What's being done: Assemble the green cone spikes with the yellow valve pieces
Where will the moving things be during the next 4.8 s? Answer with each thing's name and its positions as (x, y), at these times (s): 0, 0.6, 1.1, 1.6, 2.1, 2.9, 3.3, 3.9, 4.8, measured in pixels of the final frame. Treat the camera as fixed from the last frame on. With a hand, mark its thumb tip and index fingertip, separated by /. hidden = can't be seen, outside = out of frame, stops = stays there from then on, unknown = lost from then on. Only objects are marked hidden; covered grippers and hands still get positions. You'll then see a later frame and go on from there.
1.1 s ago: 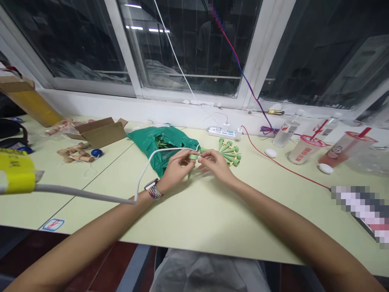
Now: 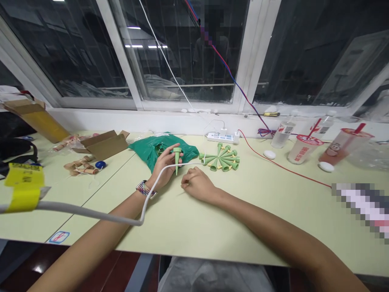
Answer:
green cone spike: (177, 157) (192, 173) (202, 178) (204, 181) (206, 178) (206, 181) (206, 181) (194, 170) (191, 172)
yellow valve piece: hidden (208, 181) (211, 174) (208, 178) (210, 176) (210, 179) (209, 179) (199, 165) (196, 168)
left hand: (178, 153)/(180, 144) (196, 168)/(196, 159) (202, 176)/(206, 167) (205, 177)/(202, 172) (206, 178)/(202, 173) (204, 179)/(201, 170) (207, 180)/(202, 172) (195, 165)/(193, 159) (198, 169)/(195, 161)
right hand: (184, 183)/(183, 185) (206, 183)/(205, 183) (209, 176)/(210, 175) (209, 177)/(209, 178) (208, 177)/(209, 177) (210, 176)/(211, 176) (210, 178)/(210, 178) (231, 174)/(227, 175) (217, 185)/(211, 183)

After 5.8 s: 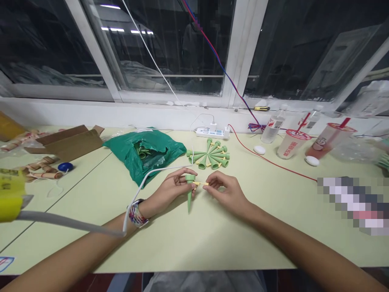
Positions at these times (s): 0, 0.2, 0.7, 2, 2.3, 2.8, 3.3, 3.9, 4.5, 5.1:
green cone spike: (190, 190) (192, 195) (193, 195) (192, 192) (194, 191) (194, 190) (192, 189) (193, 187) (193, 195) (191, 201)
yellow valve piece: (196, 183) (198, 189) (200, 189) (198, 185) (200, 188) (200, 188) (199, 186) (199, 189) (199, 189) (200, 193)
left hand: (197, 185)/(198, 176) (200, 190)/(200, 180) (201, 190)/(201, 180) (200, 187)/(199, 177) (201, 191)/(200, 179) (201, 191)/(199, 179) (201, 190)/(199, 178) (200, 191)/(199, 180) (201, 193)/(202, 182) (201, 195)/(202, 192)
right hand: (205, 188)/(207, 187) (201, 190)/(204, 194) (205, 192)/(205, 192) (205, 192)/(204, 189) (205, 183)/(205, 193) (204, 183)/(204, 196) (202, 184)/(204, 192) (204, 187)/(206, 199) (202, 194)/(203, 200) (201, 197)/(202, 198)

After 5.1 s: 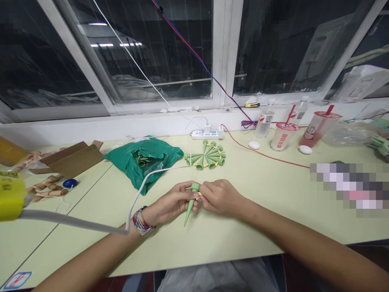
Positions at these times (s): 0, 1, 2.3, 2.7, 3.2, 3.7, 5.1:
green cone spike: (191, 201) (194, 191) (195, 182) (196, 147) (191, 147) (191, 150) (194, 149)
yellow valve piece: (199, 193) (200, 185) (195, 174) hidden hidden hidden hidden
small yellow valve piece: hidden (202, 185) (196, 171) hidden hidden hidden hidden
left hand: (200, 194)/(201, 192) (197, 189)/(199, 175) (197, 182)/(189, 175) (193, 181)/(188, 165) (195, 187)/(196, 179) (196, 189)/(198, 182) (197, 188)/(198, 184)
right hand: (201, 197)/(203, 197) (203, 186)/(207, 194) (201, 187)/(204, 186) (202, 152)/(201, 151) (197, 152)/(198, 152) (197, 153)/(198, 152) (201, 152)/(201, 150)

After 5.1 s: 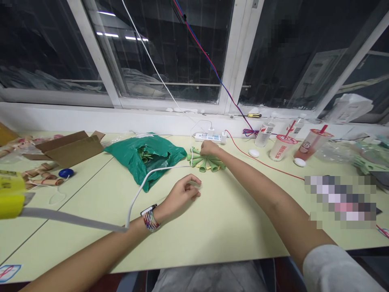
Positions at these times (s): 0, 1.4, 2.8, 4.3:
left hand: (199, 189)/(200, 185) (184, 167)/(183, 171) (187, 170)/(185, 175) (187, 170)/(184, 175)
right hand: (202, 155)/(202, 153) (237, 166)/(238, 171) stops

